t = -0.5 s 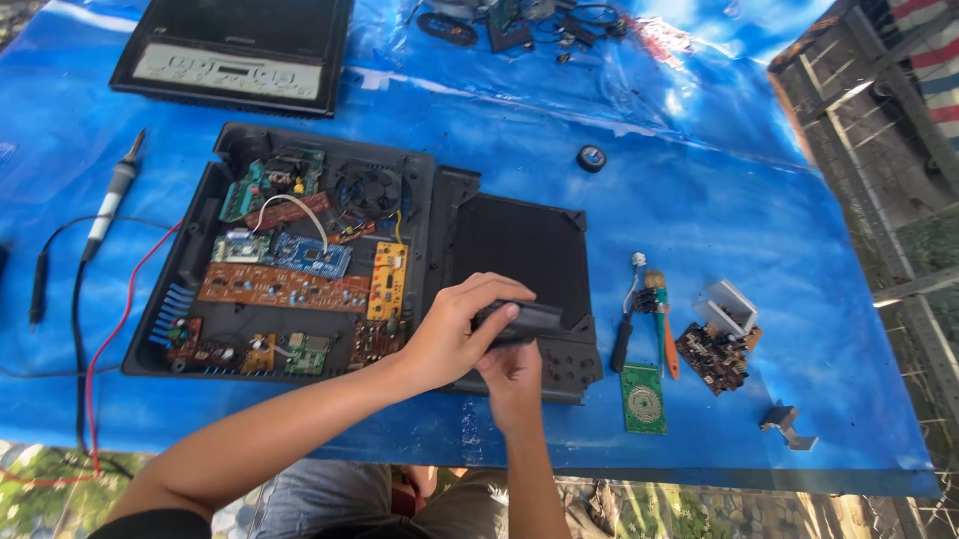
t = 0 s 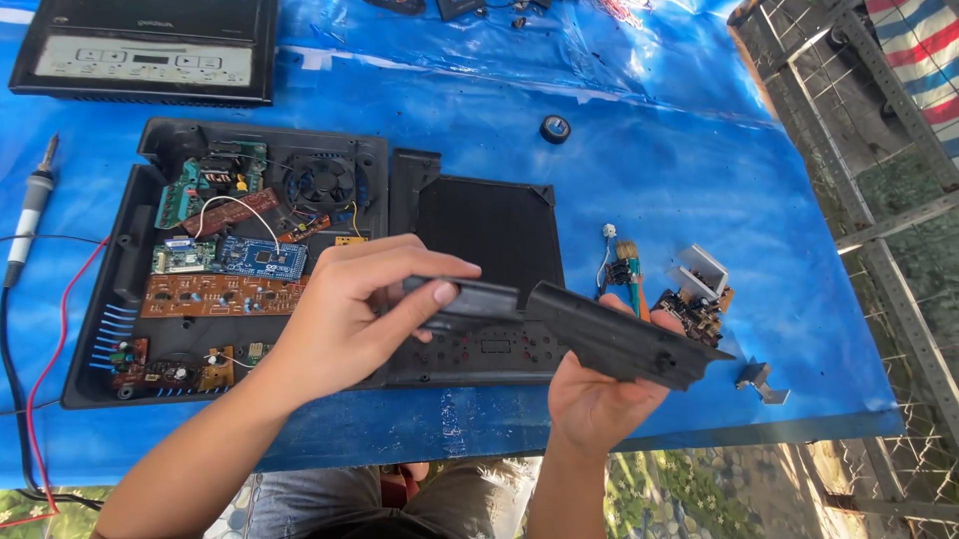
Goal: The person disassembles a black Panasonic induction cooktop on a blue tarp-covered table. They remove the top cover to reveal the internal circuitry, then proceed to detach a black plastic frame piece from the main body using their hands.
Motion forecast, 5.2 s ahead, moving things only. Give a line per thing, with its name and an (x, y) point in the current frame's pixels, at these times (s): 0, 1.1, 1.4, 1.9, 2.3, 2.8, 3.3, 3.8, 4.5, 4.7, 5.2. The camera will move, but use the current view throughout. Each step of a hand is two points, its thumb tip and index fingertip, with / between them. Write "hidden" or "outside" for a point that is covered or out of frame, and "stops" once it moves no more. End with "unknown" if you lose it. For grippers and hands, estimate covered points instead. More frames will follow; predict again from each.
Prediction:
short black plastic frame piece: (465, 301) (464, 323) (464, 328) (460, 324) (457, 321) (461, 322) (472, 300) (491, 281) (490, 257) (441, 204) (465, 261)
black plastic frame piece with screw hole: (622, 338) (600, 358) (594, 361) (578, 356) (576, 360) (580, 362) (589, 343) (598, 323) (595, 299) (646, 291) (557, 310)
left hand: (445, 287)/(470, 272) (456, 305)/(468, 294) (453, 309)/(466, 299) (453, 309)/(470, 300) (453, 307)/(469, 297) (454, 310)/(472, 300) (456, 293)/(481, 283) (481, 257)/(494, 267) (482, 227)/(497, 240) (395, 173)/(449, 190) (440, 271)/(459, 240)
right hand: (635, 383)/(656, 314) (625, 408)/(652, 334) (617, 412)/(644, 343) (604, 402)/(616, 336) (600, 400)/(616, 338) (600, 401)/(616, 338) (602, 375)/(614, 324) (614, 345)/(616, 299) (628, 327)/(638, 284) (674, 332)/(682, 292) (626, 337)/(586, 297)

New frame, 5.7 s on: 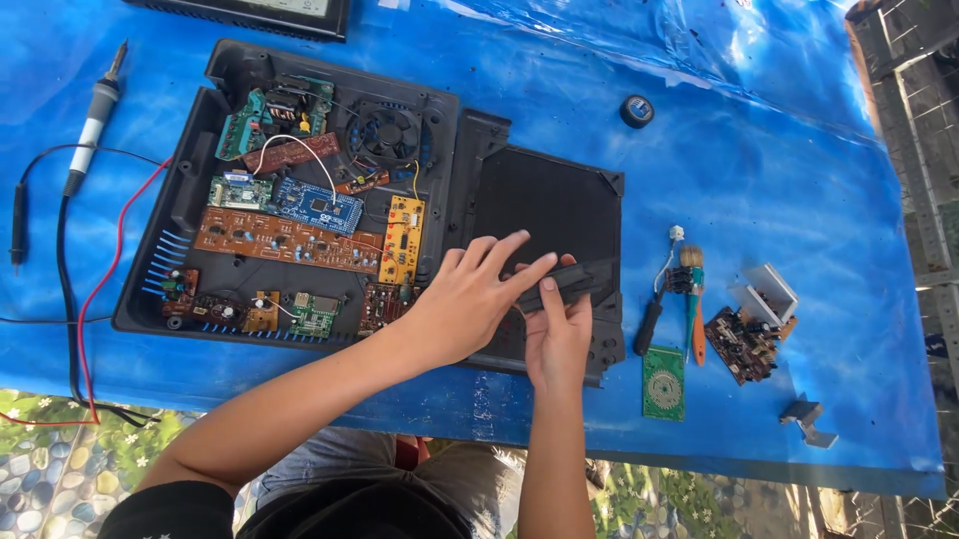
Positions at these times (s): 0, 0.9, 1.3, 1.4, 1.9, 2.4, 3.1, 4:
short black plastic frame piece: (560, 283) outside outside hidden hidden hidden hidden hidden
black plastic frame piece with screw hole: (572, 290) outside outside hidden hidden hidden hidden hidden
left hand: (507, 297)/(552, 255) (377, 410)/(382, 381) (385, 402)/(383, 380) (378, 403)/(378, 381) (458, 364)/(472, 359) (434, 408)/(486, 382) (460, 387)/(487, 380) (460, 391)/(487, 378)
right hand: (550, 280)/(567, 260) (580, 47)/(601, 75) (607, 221)/(600, 209) (606, 277)/(608, 253) (557, 381)/(556, 367) (518, 251)/(541, 215) (616, 165)/(616, 166) (612, 173)/(611, 181)

